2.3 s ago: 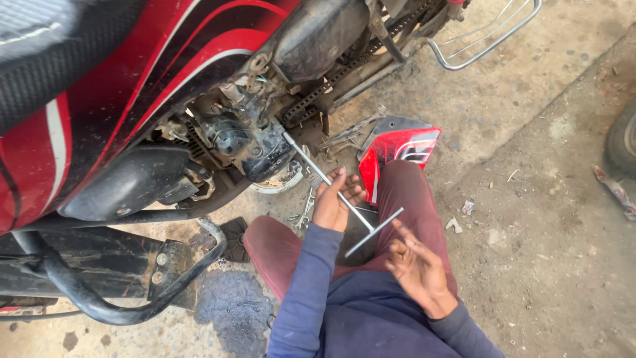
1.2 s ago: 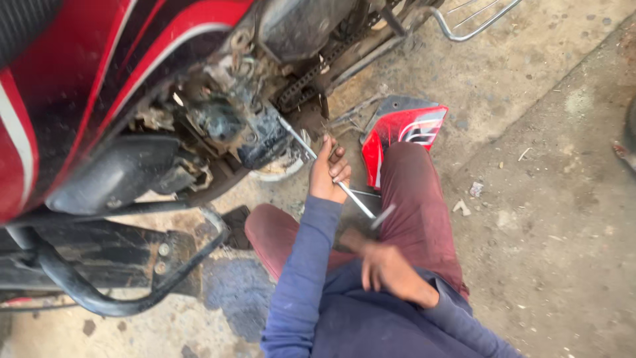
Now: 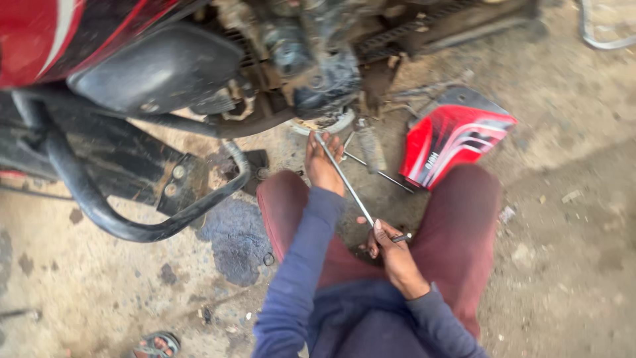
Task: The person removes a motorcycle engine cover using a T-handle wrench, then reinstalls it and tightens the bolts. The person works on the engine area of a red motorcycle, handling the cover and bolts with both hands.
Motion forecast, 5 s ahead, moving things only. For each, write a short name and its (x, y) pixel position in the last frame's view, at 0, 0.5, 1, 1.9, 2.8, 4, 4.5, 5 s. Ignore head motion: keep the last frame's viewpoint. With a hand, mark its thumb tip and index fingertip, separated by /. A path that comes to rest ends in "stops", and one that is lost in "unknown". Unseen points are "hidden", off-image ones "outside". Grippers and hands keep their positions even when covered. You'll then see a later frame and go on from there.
silver T-handle socket wrench: (350, 187) (342, 169) (349, 174) (343, 170) (344, 169) (348, 175) (353, 174) (363, 194)
left hand: (318, 141)/(319, 130) (328, 122)/(319, 102) (341, 116)/(324, 93) (366, 159)/(365, 161) (362, 145)/(360, 146) (350, 131)/(354, 137) (346, 127)/(352, 134) (358, 157)/(364, 166)
right hand: (376, 221)/(357, 219) (363, 196)/(350, 196) (367, 197)/(361, 196) (350, 206)/(365, 182) (388, 235)/(378, 227) (412, 253)/(389, 228) (394, 247)/(375, 259) (403, 234)/(397, 230)

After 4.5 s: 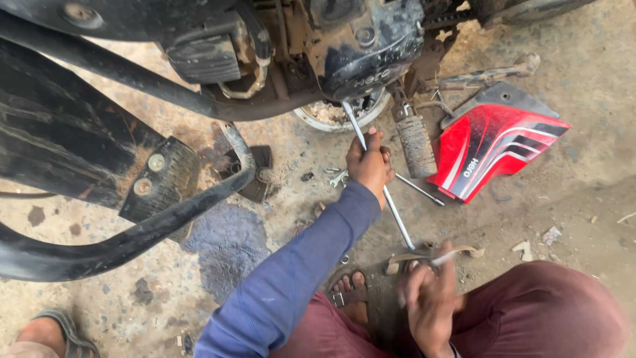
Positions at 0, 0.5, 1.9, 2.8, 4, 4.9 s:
silver T-handle socket wrench: (382, 185) (391, 210) (371, 213) stops
left hand: (375, 127)/(380, 136) (382, 166)/(386, 177) (336, 59)/(340, 66) (342, 63)/(346, 74) (320, 94)/(340, 94) (340, 98)/(347, 104)
right hand: (426, 279)/(398, 292) (441, 264)/(432, 258) (406, 65)/(411, 49) (402, 69)/(410, 53) (395, 74)/(416, 49) (409, 69)/(415, 47)

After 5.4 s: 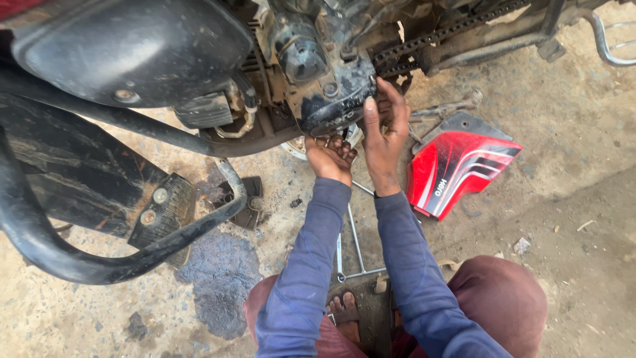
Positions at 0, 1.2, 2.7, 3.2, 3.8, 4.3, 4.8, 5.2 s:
black Hero engine cover: (332, 92) (336, 91) (342, 101) (347, 107) (355, 120) (357, 130) (354, 130) (346, 118)
left hand: (315, 138)/(327, 139) (323, 138)/(331, 141) (322, 112)/(330, 106) (326, 117)/(323, 116) (352, 133)/(333, 118) (353, 148)/(335, 132) (337, 142)/(330, 130) (324, 136)/(323, 128)
right hand: (368, 101)/(379, 82) (388, 96)/(383, 85) (350, 130)/(380, 97) (388, 84)/(390, 69) (370, 79)/(371, 73) (369, 82)/(364, 74) (360, 85)/(359, 75) (362, 81)/(359, 69)

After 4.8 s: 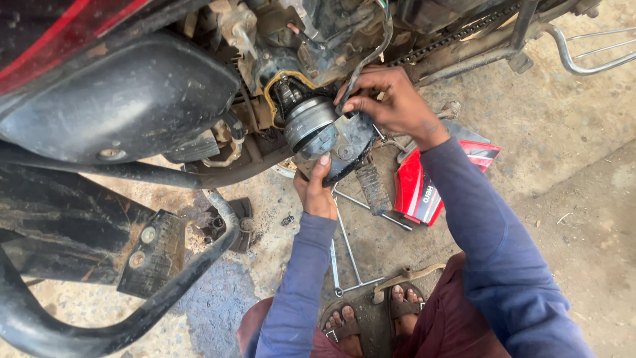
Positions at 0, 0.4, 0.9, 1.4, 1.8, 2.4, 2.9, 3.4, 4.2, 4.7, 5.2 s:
black Hero engine cover: (340, 148) (332, 137) (329, 135) (330, 133) (325, 128) (320, 114) (317, 116) (317, 116) (318, 116) (321, 149) (321, 149)
left hand: (324, 161)/(315, 148) (311, 155)/(308, 145) (305, 147)/(310, 138) (304, 141)/(312, 134) (302, 134)/(313, 128) (296, 129)/(302, 122) (295, 133)/(301, 127) (276, 136)/(289, 125) (269, 142)/(296, 144) (255, 158)/(271, 147) (316, 255)/(317, 229)
right hand: (344, 107)/(342, 97) (345, 102)/(341, 91) (368, 156)/(353, 94) (357, 164)/(349, 94) (356, 159)/(349, 87) (347, 146)/(345, 81) (345, 144)/(341, 87) (360, 132)/(381, 112) (360, 112)/(372, 105) (361, 100)/(366, 97) unknown

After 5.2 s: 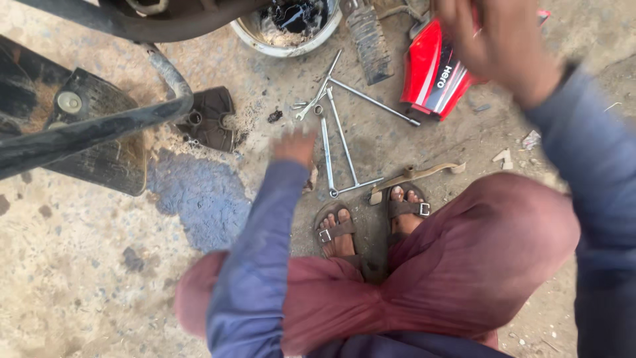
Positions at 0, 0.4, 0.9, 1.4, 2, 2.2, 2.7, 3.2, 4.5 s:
silver T-handle socket wrench: (344, 140) (344, 140) (344, 140) (344, 140) (344, 140) (344, 140) (344, 140) (331, 128) (367, 9)
dirty crumpled rag: (309, 177) (363, 158) (425, 131) (390, 151) (418, 131) (409, 115) (347, 150) (302, 158) (306, 160)
left hand: (309, 156)/(310, 127) (350, 142)/(359, 141) (366, 146)/(422, 145) (352, 144)/(405, 140) (336, 150)/(385, 110) (364, 166)/(365, 114) (341, 149)/(341, 143) (310, 164)/(279, 165) outside

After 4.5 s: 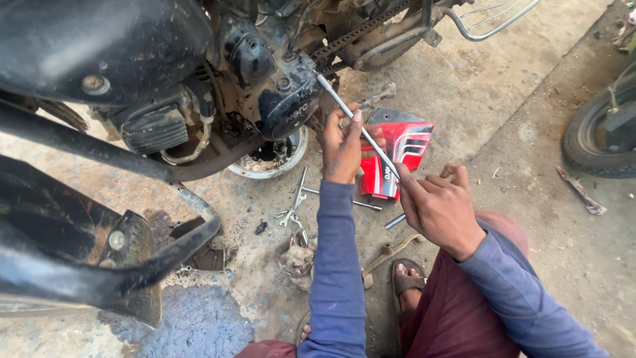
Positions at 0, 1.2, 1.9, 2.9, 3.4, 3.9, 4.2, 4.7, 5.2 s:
silver T-handle socket wrench: (370, 140) (384, 141) (384, 138) (383, 135) (380, 141) (351, 197) (333, 198) (330, 198) (328, 199)
left hand: (358, 113)/(357, 106) (359, 102)/(369, 111) (359, 95)/(360, 110) (362, 93)/(358, 96) (353, 95)/(354, 95) (308, 159)/(292, 148) (289, 155)/(269, 138) (290, 152)/(281, 136) (296, 153)/(277, 139)
right hand: (403, 188)/(398, 165) (439, 206)/(465, 182) (443, 204)/(484, 179) (434, 205)/(457, 177) (425, 192)/(418, 189) (405, 232)/(401, 226) (378, 243)/(376, 229) (369, 255)/(364, 233) (380, 236)/(367, 249)

